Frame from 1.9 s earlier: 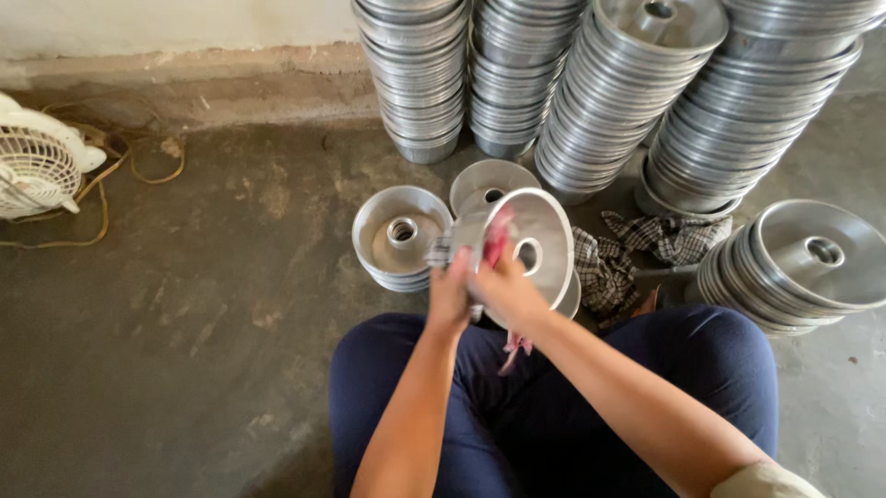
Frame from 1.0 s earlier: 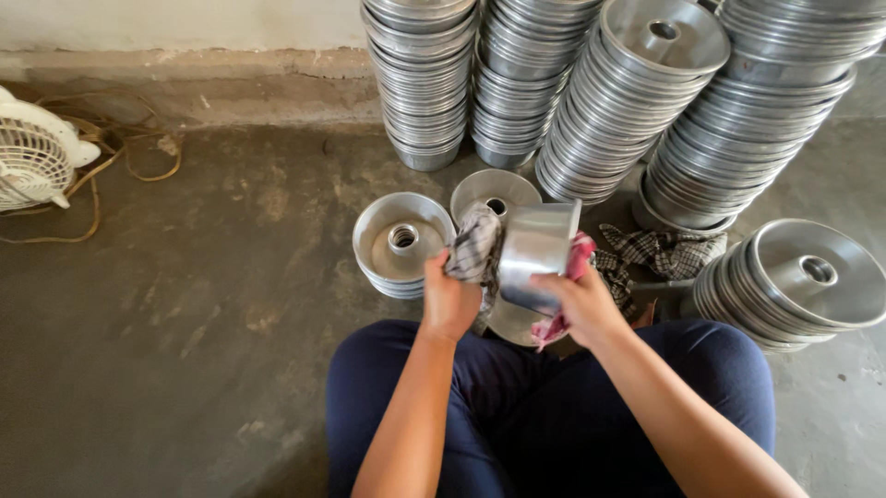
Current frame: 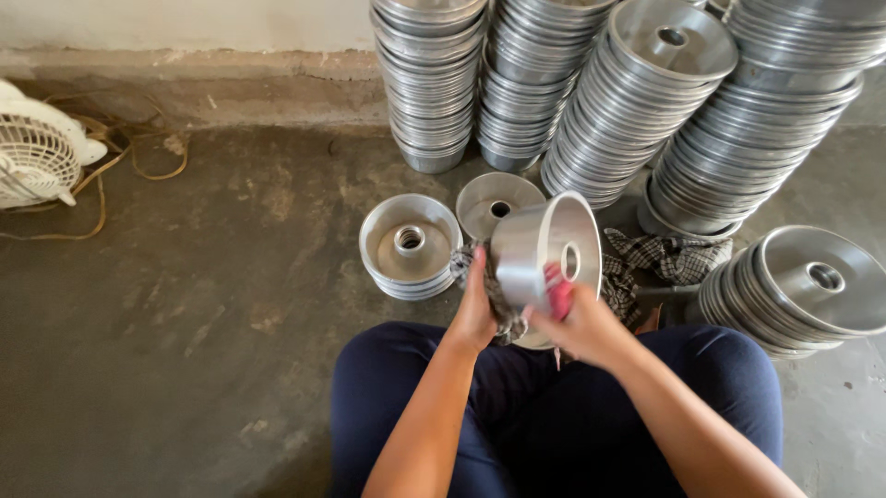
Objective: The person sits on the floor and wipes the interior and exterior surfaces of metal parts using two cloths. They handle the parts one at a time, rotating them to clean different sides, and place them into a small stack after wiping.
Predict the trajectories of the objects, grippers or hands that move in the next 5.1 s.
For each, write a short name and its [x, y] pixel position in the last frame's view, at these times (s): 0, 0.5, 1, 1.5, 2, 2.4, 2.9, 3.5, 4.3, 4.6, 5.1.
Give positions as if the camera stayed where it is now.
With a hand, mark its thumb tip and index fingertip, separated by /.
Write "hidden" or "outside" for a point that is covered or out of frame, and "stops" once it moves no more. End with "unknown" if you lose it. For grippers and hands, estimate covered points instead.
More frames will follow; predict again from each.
aluminum tube cake pan: [547, 255] [620, 251] [584, 254] [572, 260] [566, 249] [583, 274] [555, 269] [536, 283] [509, 266] [529, 283] [531, 286]
red patterned cloth: [558, 292] [642, 265] [609, 271] [596, 305] [585, 299] [621, 276] [595, 271] [574, 303] [523, 294] [564, 320] [568, 317]
black and white checkered cloth: [487, 288] [505, 247] [469, 281] [513, 296] [502, 287] [477, 298] [514, 285] [491, 280] [460, 273] [487, 275] [487, 277]
left hand: [476, 256]/[515, 259] [457, 276]/[467, 272] [459, 259]/[472, 250] [541, 290]/[546, 280] [533, 282]/[540, 279] [483, 332]/[488, 314] [512, 262]/[523, 235] [537, 311]/[533, 290] [487, 267]/[495, 271] [531, 303]/[524, 281] [532, 305]/[526, 287]
right hand: [525, 312]/[531, 282] [597, 276]/[598, 248] [562, 287]/[560, 265] [593, 224]/[573, 236] [591, 220]/[582, 220] [600, 259]/[588, 255] [571, 263]/[560, 257] [550, 233]/[538, 245] [495, 312]/[497, 310] [545, 235]/[529, 250] [552, 240]/[539, 252]

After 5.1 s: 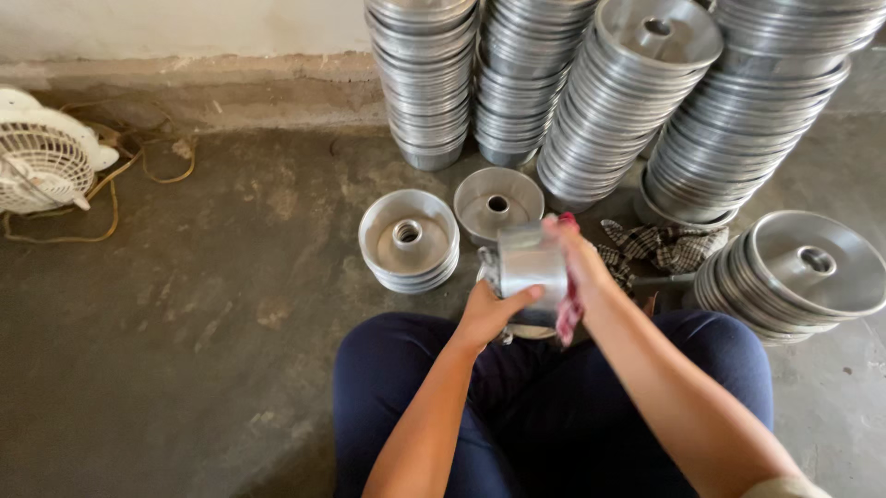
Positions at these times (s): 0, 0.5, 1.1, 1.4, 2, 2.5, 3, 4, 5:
aluminum tube cake pan: [532, 275] [529, 273] [514, 275] [514, 268] [516, 273] [508, 252] [554, 287] [611, 204] [806, 261]
red patterned cloth: [569, 304] [564, 304] [544, 314] [550, 309] [542, 284] [557, 228] [545, 352] [654, 278] [734, 265]
black and white checkered cloth: [489, 267] [486, 266] [476, 265] [474, 263] [468, 262] [482, 312] [502, 269] [486, 281] [488, 281]
left hand: [533, 293]/[528, 276] [533, 291]/[528, 271] [520, 280]/[519, 271] [518, 284]/[519, 268] [483, 259]/[482, 244] [463, 244]/[477, 246] [552, 310]/[541, 279] [467, 244]/[498, 251] [475, 248]/[499, 255]
right hand: [552, 229]/[540, 242] [547, 229]/[531, 248] [528, 249]/[517, 258] [532, 248]/[525, 265] [552, 298]/[516, 289] [565, 272]/[553, 228] [558, 258]/[539, 256] [651, 246]/[652, 237] [750, 243]/[765, 235]

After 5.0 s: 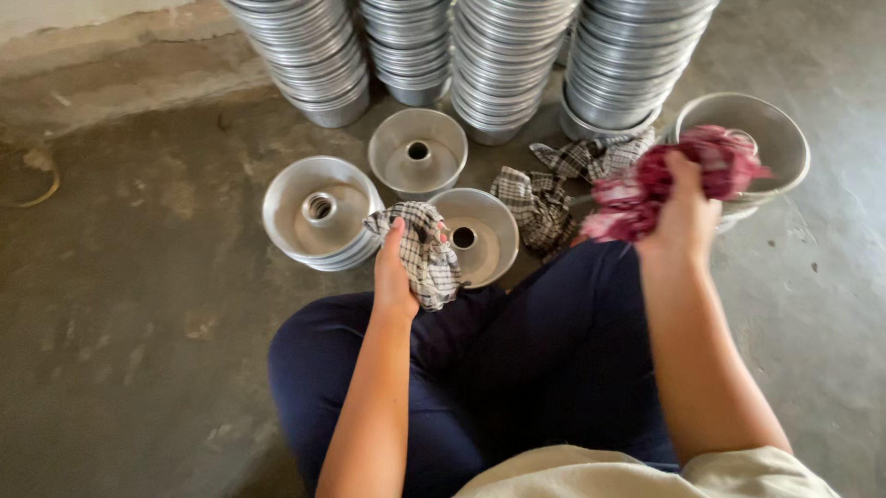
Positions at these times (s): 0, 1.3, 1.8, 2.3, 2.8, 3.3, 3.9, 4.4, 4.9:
aluminum tube cake pan: [320, 208] [323, 215] [308, 207] [407, 178] [450, 170] [451, 176] [471, 175] [445, 224] [437, 238]
red patterned cloth: [664, 183] [365, 178] [351, 168] [472, 141] [508, 186] [504, 199] [539, 201] [493, 183] [504, 299]
black and white checkered cloth: [422, 252] [261, 230] [243, 233] [333, 216] [397, 218] [397, 222] [404, 234] [376, 220] [385, 210]
left hand: [399, 219]/[428, 221] [290, 239]/[256, 247] [273, 237]/[247, 243] [363, 216]/[354, 220] [424, 231]/[415, 224] [419, 230]/[415, 227] [374, 217]/[408, 217] [389, 218]/[409, 210] [430, 236]/[417, 216]
right hand: [677, 156]/[689, 145] [365, 197]/[378, 171] [357, 189]/[360, 159] [457, 161]/[461, 133] [505, 187]/[506, 165] [497, 200]/[500, 178] [521, 191]/[520, 180] [479, 221]/[489, 174] [428, 240]/[427, 219]

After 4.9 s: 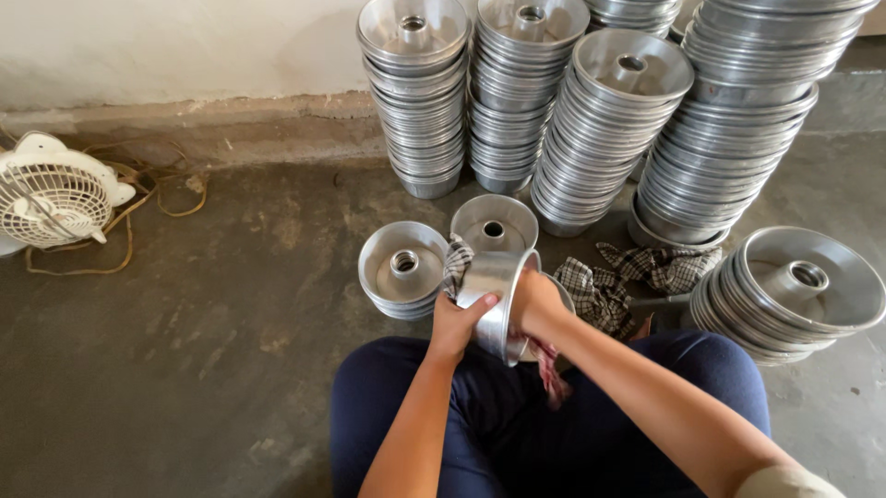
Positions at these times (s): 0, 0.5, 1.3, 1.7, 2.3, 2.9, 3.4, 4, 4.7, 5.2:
aluminum tube cake pan: [496, 299] [486, 278] [503, 295] [507, 288] [510, 286] [503, 281] [529, 280] [502, 258] [532, 300] [531, 299]
red patterned cloth: [548, 368] [521, 328] [487, 331] [483, 311] [488, 320] [510, 337] [598, 253] [510, 294] [502, 248] [529, 248]
black and white checkered cloth: [457, 266] [432, 263] [444, 268] [452, 253] [462, 241] [462, 250] [509, 345] [498, 318] [486, 286] [492, 282]
left hand: [491, 295]/[483, 276] [468, 280]/[459, 266] [454, 274]/[467, 271] [458, 277]/[466, 273] [462, 268]/[475, 263] [460, 268]/[465, 259] [456, 267]/[481, 254] [460, 274]/[470, 260] [511, 298]/[513, 295] [516, 301]/[519, 302]
right hand: [488, 299]/[490, 280] [512, 263]/[506, 285] [467, 360]/[473, 320] [460, 341]/[466, 307] [463, 349]/[471, 311] [494, 346]/[494, 318] [582, 239]/[570, 244] [485, 320]/[487, 287] [521, 247]/[514, 238] [542, 235]/[526, 233]

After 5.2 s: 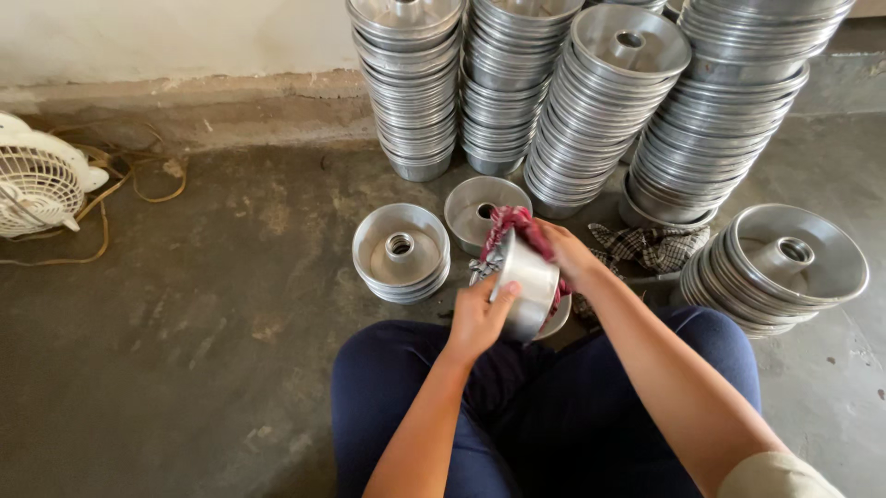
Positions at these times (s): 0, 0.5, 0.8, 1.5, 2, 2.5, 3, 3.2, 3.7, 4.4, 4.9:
aluminum tube cake pan: [523, 284] [472, 261] [494, 268] [528, 287] [818, 213] [780, 254] stops
aluminum tube cake pan: [399, 246] [399, 246] [399, 246] [399, 246] [399, 246] [399, 246] [399, 246] [399, 246] [391, 251] [444, 224] [515, 233]
red patterned cloth: [521, 232] [528, 270] [515, 256] [579, 288] [809, 302] [792, 267] [482, 264] [454, 284] [459, 278] [508, 250] [572, 237]
black and white checkered cloth: [486, 267] [472, 271] [464, 273] [528, 285] [493, 291] [489, 293] [383, 310] stops
left hand: [511, 285]/[513, 287] [440, 265]/[456, 254] [491, 274]/[497, 282] [541, 293]/[525, 279] [464, 262]/[467, 262] [467, 258]/[467, 261] [350, 288]/[319, 266] [359, 284]/[352, 286] [361, 270]/[345, 266] [366, 242]/[370, 242] [456, 262]/[454, 249]
right hand: [535, 220]/[518, 217] [512, 287]/[524, 256] [524, 244]/[514, 249] [563, 267]/[586, 241] [858, 270]/outside [818, 248]/[815, 241] [488, 226]/[479, 208] [423, 256]/[437, 248] [437, 250]/[450, 245] [497, 228]/[504, 214] [556, 254]/[566, 248]

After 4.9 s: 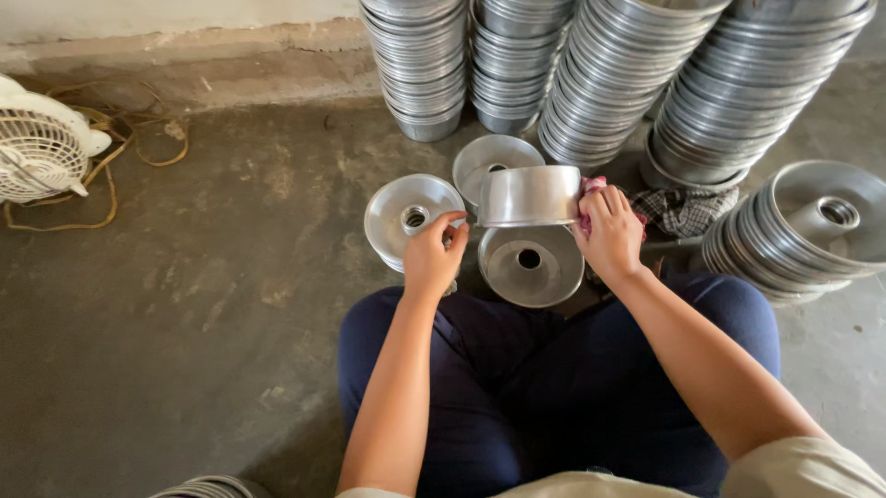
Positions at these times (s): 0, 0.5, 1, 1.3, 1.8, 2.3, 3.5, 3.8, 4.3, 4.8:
aluminum tube cake pan: [530, 196] [544, 188] [562, 187] [514, 207] [519, 215] [528, 254] [516, 230] [506, 220] [521, 237] [515, 243]
red patterned cloth: [591, 201] [603, 202] [605, 237] [561, 293] [600, 260] [589, 242] [557, 303] [550, 280] [513, 253] [513, 252]
black and white checkered cloth: [448, 286] [476, 242] [456, 247] [451, 245] [454, 246] [471, 245] [462, 242] [448, 237] [450, 223] [451, 232]
left hand: [466, 228]/[464, 214] [415, 222]/[396, 182] [411, 227]/[427, 207] [421, 225]/[444, 206] [465, 230]/[476, 221] [512, 259]/[485, 206] [513, 262]/[477, 205] [492, 240]/[467, 202] [473, 236]/[472, 217] [474, 239]/[478, 225]
right hand: [574, 219]/[585, 212] [588, 214]/[599, 206] [612, 203]/[623, 197] [565, 232]/[561, 225] [590, 209]/[616, 192] [521, 258]/[507, 228] [557, 233]/[548, 254] [548, 257]/[550, 272] [490, 322]/[486, 270] [482, 298]/[487, 286]

